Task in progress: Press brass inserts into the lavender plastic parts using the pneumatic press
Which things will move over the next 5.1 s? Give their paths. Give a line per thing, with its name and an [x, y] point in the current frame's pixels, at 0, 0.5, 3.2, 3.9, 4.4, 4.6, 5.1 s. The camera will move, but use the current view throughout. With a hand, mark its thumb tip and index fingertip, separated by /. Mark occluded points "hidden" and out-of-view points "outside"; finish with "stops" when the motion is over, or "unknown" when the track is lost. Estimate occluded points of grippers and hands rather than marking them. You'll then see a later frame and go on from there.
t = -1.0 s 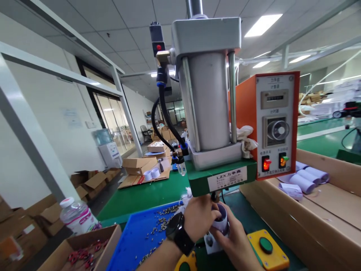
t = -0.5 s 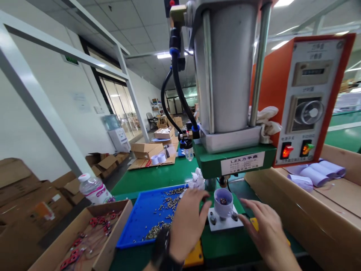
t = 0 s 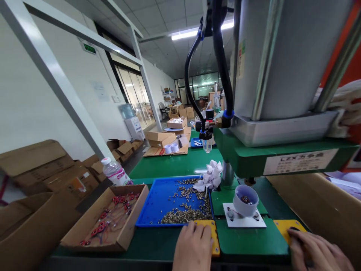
lavender plastic cup-shaped part: hidden hidden outside [237, 190] [238, 195] stops
left hand: [208, 240]/[212, 234] [199, 214]/[198, 211] unknown

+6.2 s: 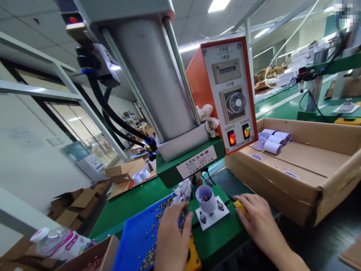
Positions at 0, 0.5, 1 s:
left hand: [189, 213]/[189, 205] [182, 234]/[184, 229] [181, 231]/[187, 231]
right hand: [235, 209]/[230, 200] [249, 216]/[244, 210] [229, 208]/[227, 191]

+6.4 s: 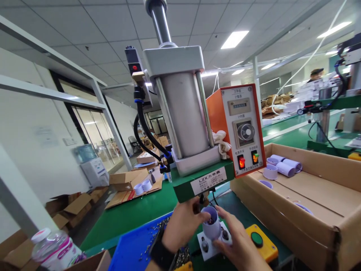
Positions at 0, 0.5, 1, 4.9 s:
right hand: [221, 239]/[215, 210] [258, 252]/[252, 240] [251, 240]/[247, 230] [219, 213]/[218, 196]

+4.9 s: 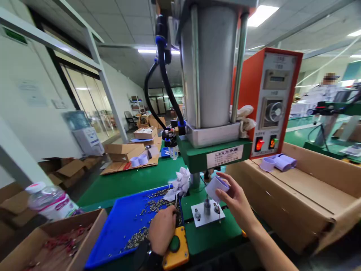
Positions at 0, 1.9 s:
lavender plastic cup-shaped part: [217, 188] [209, 204]
left hand: [173, 214]/[177, 216] [175, 245]/[180, 245]
right hand: [217, 189]/[216, 175] [237, 215]/[235, 204]

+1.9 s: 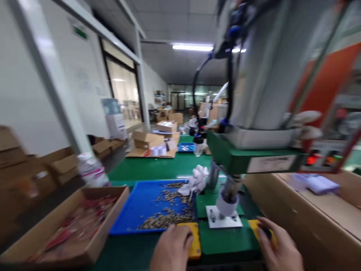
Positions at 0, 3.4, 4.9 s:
lavender plastic cup-shaped part: [227, 204] [220, 192] hidden
left hand: [190, 233]/[194, 234] [164, 208]/[166, 198] [180, 201]/[179, 205]
right hand: [258, 224]/[257, 212] [225, 199]/[233, 173] outside

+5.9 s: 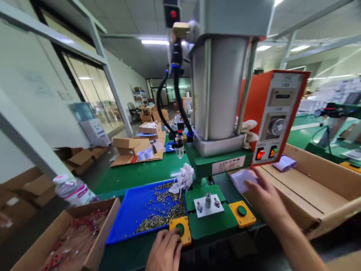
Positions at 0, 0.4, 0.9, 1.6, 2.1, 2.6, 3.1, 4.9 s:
lavender plastic cup-shaped part: [244, 181] [213, 189] [213, 187] [210, 198] [210, 198] [208, 193] [211, 195] [208, 188]
left hand: [179, 243]/[183, 244] [181, 245]/[187, 245] [181, 244]/[187, 245] [181, 246]/[186, 244] [177, 230]/[183, 228] [202, 187]/[203, 187] [210, 191]/[208, 188] [172, 199]/[172, 195]
right hand: [248, 179]/[246, 167] [209, 192]/[209, 183] [207, 194]/[210, 184] [220, 209]/[223, 190] [236, 211]/[235, 201] [202, 198]/[205, 183] [203, 199]/[206, 180] [243, 205]/[236, 195]

